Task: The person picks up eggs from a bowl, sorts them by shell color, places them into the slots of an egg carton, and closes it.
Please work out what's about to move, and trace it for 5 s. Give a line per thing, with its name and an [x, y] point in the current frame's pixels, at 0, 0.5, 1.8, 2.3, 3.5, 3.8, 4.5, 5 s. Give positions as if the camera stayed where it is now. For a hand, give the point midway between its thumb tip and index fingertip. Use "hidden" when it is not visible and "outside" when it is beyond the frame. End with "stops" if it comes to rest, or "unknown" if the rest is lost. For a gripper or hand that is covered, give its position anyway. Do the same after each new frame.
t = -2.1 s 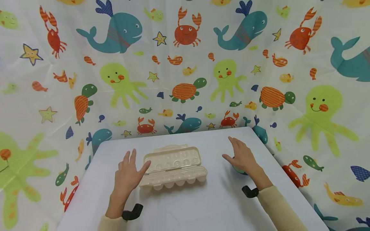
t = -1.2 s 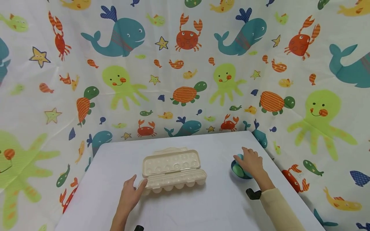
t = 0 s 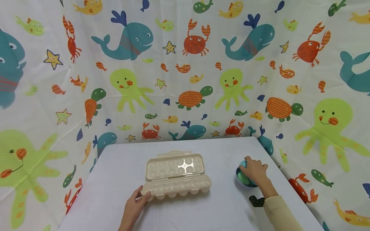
blue egg: [244, 165] [243, 164] [194, 150] [167, 164] [148, 182] stops
right hand: [241, 163] [240, 163] [189, 149] [161, 164] [143, 184] [143, 185] [143, 183] [158, 173]

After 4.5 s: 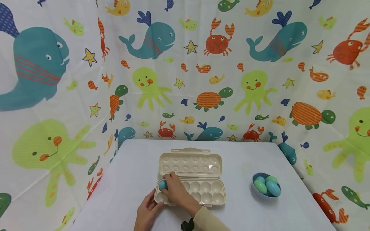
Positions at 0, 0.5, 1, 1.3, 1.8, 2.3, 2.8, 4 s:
blue egg: [273, 188] [273, 188] [273, 188] [273, 188] [271, 186] [268, 184] [269, 184] [246, 163]
right hand: [159, 185] [175, 175] [210, 168] [233, 167] [260, 178] [265, 184] [266, 186] [243, 162]

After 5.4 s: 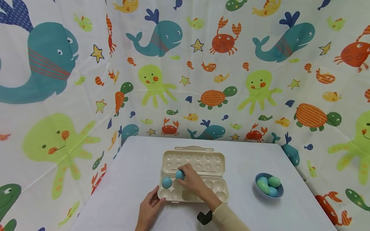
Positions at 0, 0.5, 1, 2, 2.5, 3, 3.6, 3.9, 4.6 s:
blue egg: [180, 175] [177, 181] stops
right hand: [174, 176] [171, 182] [172, 184] [175, 178] [201, 165] [234, 160] [267, 171] [272, 177] [272, 181]

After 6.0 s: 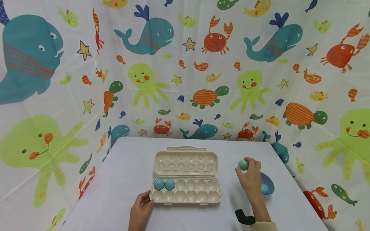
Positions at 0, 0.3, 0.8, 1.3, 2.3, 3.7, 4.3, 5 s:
green egg: [243, 165] [224, 164] [183, 175] [161, 193] [157, 194] stops
right hand: [240, 164] [221, 163] [177, 175] [155, 193] [152, 195] [160, 184] [193, 166] [237, 165]

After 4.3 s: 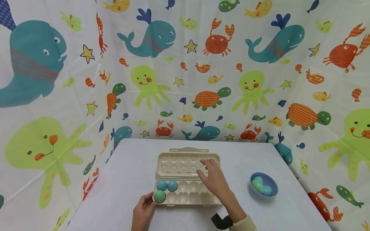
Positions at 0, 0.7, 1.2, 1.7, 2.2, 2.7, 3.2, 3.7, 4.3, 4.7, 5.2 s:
green egg: [258, 186] hidden hidden [256, 183] [257, 183] [257, 182] [258, 178] [233, 169] [196, 173] [177, 186] [173, 194]
right hand: [196, 167] [239, 167] [253, 178] [253, 182] [253, 182] [254, 182] [255, 177] [230, 167] [190, 172] [172, 186] [168, 193]

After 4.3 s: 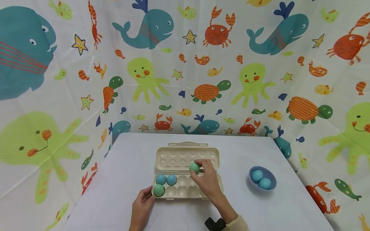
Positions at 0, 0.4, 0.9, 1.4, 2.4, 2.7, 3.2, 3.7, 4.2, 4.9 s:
green egg: [195, 169] [176, 182] [172, 189] stops
right hand: [189, 168] [171, 182] [167, 189] [166, 190] [175, 180] [195, 170] [236, 163] [258, 168] [259, 176] [257, 174]

